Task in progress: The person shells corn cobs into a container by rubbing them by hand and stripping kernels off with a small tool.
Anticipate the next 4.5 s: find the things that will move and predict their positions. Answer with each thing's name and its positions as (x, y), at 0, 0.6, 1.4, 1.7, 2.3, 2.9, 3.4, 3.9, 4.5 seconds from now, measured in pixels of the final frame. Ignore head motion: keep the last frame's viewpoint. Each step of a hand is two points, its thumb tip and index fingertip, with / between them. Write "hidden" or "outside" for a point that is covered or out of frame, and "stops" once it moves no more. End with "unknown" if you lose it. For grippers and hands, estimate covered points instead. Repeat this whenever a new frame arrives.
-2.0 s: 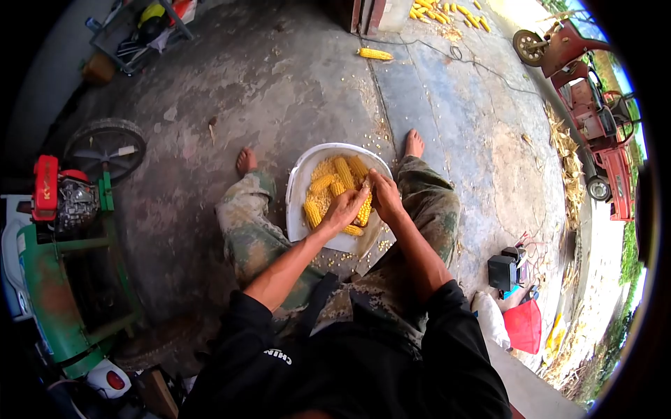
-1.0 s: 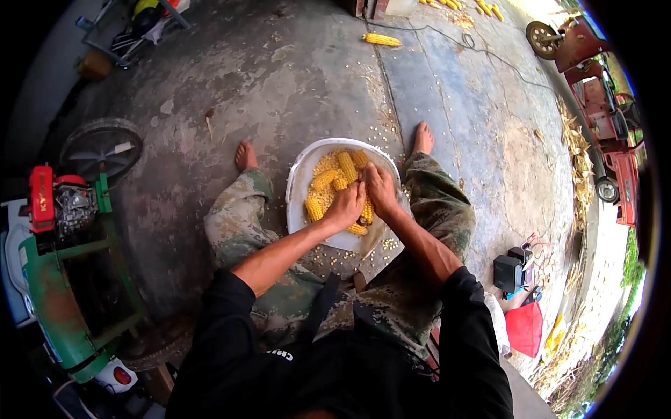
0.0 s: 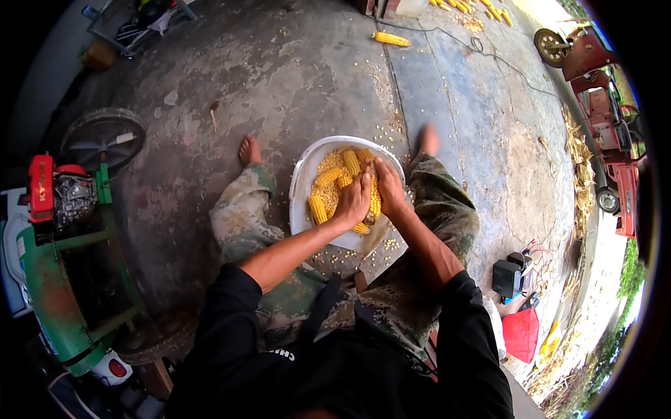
partly shelled corn cob: (374, 196) (377, 192) (372, 196) (375, 200) (374, 188) (357, 184) (347, 168) (347, 179) (344, 175)
left hand: (367, 175)/(369, 168) (368, 177)/(370, 167) (364, 175)/(365, 172) (374, 176)/(372, 174) (362, 180)/(363, 180) (360, 160)/(371, 168) (341, 144)/(348, 153) (337, 138)/(349, 158) (330, 140)/(343, 155)
right hand: (380, 159)/(367, 162) (382, 157)/(370, 160) (379, 158)/(367, 161) (382, 157)/(371, 161) (384, 155)/(373, 160) (374, 156)/(362, 163) (354, 166)/(348, 181) (356, 167)/(348, 167) (361, 165)/(344, 176)

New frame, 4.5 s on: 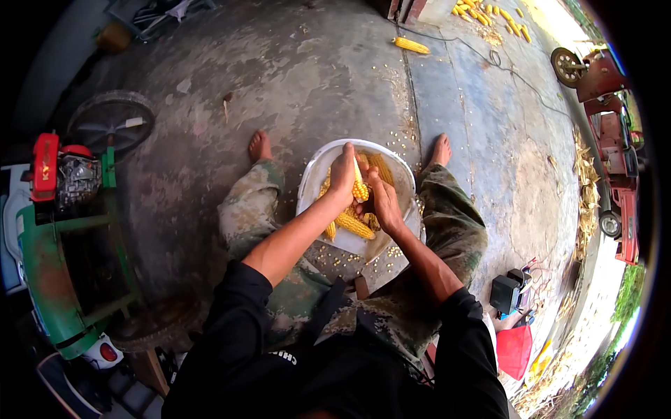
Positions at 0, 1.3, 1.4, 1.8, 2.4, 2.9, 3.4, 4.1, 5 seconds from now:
left hand: (345, 142)/(358, 159) (343, 144)/(356, 159) (342, 143)/(356, 159) (345, 143)/(358, 159) (345, 145)/(357, 159) (343, 140)/(352, 152) (355, 140)/(363, 154) (355, 142)/(363, 160) (370, 151)/(377, 167)
right hand: (376, 171)/(358, 181) (377, 172)/(361, 184) (382, 168)/(361, 177) (375, 173)/(362, 175) (379, 171)/(364, 173) (376, 173)/(369, 171) (371, 170)/(361, 194) (376, 173)/(361, 190) (375, 169)/(367, 173)

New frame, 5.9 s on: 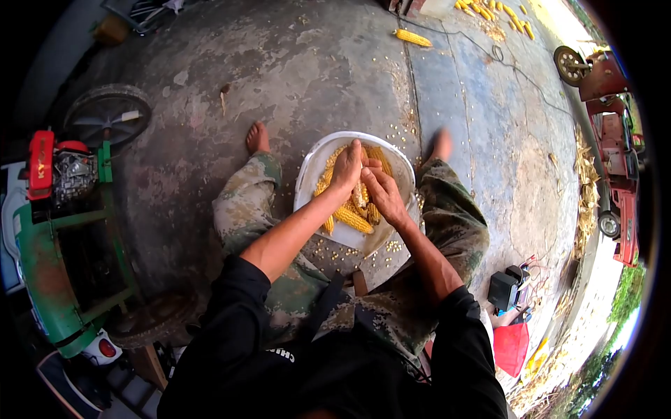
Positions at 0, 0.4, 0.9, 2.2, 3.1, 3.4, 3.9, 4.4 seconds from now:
partly shelled corn cob: (363, 178) (360, 175) (359, 177) (353, 174) (389, 179) hidden hidden hidden
left hand: (356, 140)/(363, 157) (352, 135)/(362, 153) (349, 135)/(358, 153) (340, 132)/(348, 143) (352, 132)/(351, 136) (353, 133)/(352, 132) (341, 120)/(343, 118) (328, 123)/(330, 121)
right hand: (366, 171)/(358, 174) (378, 163)/(359, 170) (371, 168)/(360, 173) (376, 171)/(368, 163) (397, 199)/(397, 196) (604, 287)/(602, 278) (488, 186)/(482, 178) (379, 216)/(382, 213)

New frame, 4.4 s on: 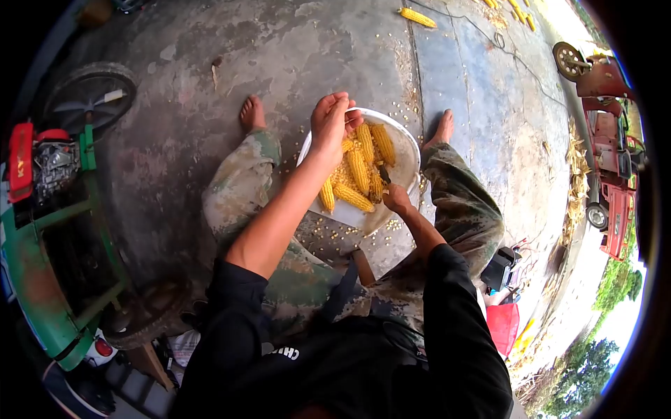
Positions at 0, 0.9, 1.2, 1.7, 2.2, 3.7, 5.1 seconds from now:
full yellow corn cob: (342, 148) (342, 148) (342, 148) (348, 155) (355, 163) (344, 157) (345, 161)
black-handled screwdriver: (385, 176) (379, 172) (358, 172) (360, 178) (363, 185) (383, 197) (368, 195)
left hand: (345, 99)/(346, 96) (330, 100)/(330, 97) (326, 100)/(327, 97) (321, 104)/(324, 101) (337, 121)/(336, 121) (345, 136)/(349, 142) (333, 147)/(345, 151)
right hand: (382, 195)/(384, 192) (372, 179)/(375, 187) (347, 173)/(352, 177) (328, 142)/(332, 152) (352, 175)/(350, 182) (388, 203)/(383, 192) (373, 200)/(370, 193)

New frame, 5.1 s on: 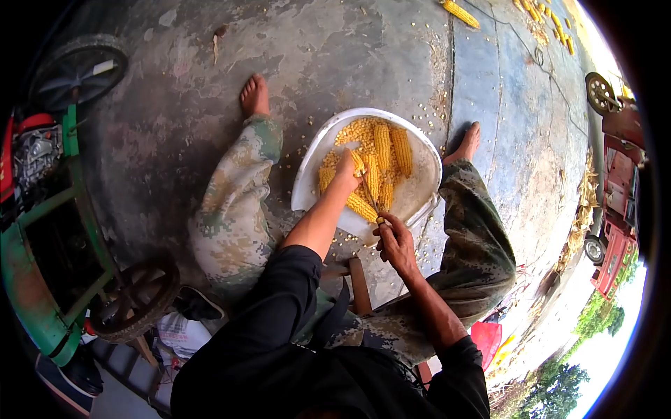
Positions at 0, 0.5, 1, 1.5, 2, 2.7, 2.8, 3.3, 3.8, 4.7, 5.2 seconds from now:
full yellow corn cob: (356, 163) (356, 161) (357, 160) (356, 159) (356, 158) (358, 156) (358, 156) (363, 176) (418, 222) (460, 213) (496, 193)
black-handled screwdriver: (379, 217) (375, 208) (374, 205) (374, 199) (368, 189) (362, 167) (365, 171) (401, 183) (403, 201) stops
left hand: (345, 147)/(357, 153) (346, 147)/(358, 151) (343, 148)/(359, 154) (341, 147)/(355, 156) (343, 143)/(351, 154) (347, 142)/(351, 148) (348, 143)/(350, 160) (353, 150)/(367, 164) (419, 179)/(418, 174) (457, 170)/(451, 157) (474, 178)/(465, 151)
right hand: (384, 226)/(381, 214) (379, 219)/(378, 210) (379, 210)/(375, 202) (378, 208)/(376, 202) (374, 192)/(372, 189) (360, 165)/(357, 165) (366, 171)/(364, 168) (399, 184)/(404, 171) (439, 164)/(417, 172) (469, 161)/(443, 142) (484, 160)/(464, 133)

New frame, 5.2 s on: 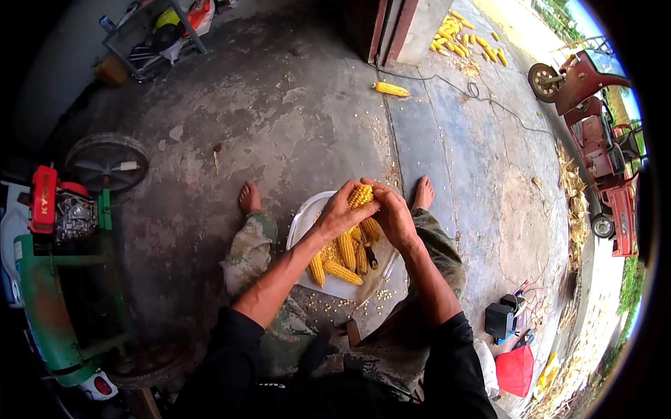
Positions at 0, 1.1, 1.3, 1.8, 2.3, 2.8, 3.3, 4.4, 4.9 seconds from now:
full yellow corn cob: (360, 199) (349, 210) (348, 214) (344, 210) (343, 221) (343, 206) (346, 222) (345, 220) (340, 215)
left hand: (376, 205)/(369, 192) (368, 211)/(364, 196) (361, 203)/(363, 196) (361, 216)/(355, 200) (351, 202)/(356, 202) (357, 210)/(354, 198) (354, 199)/(362, 202) (349, 206)/(359, 202) (345, 199)/(357, 199)
right hand: (381, 191)/(365, 181) (373, 202)/(359, 192) (368, 197)/(355, 194) (358, 206)/(351, 195) (361, 200)/(349, 195) (364, 206)/(352, 197) (368, 195)/(357, 193) (361, 205)/(351, 193) (363, 202)/(352, 193)

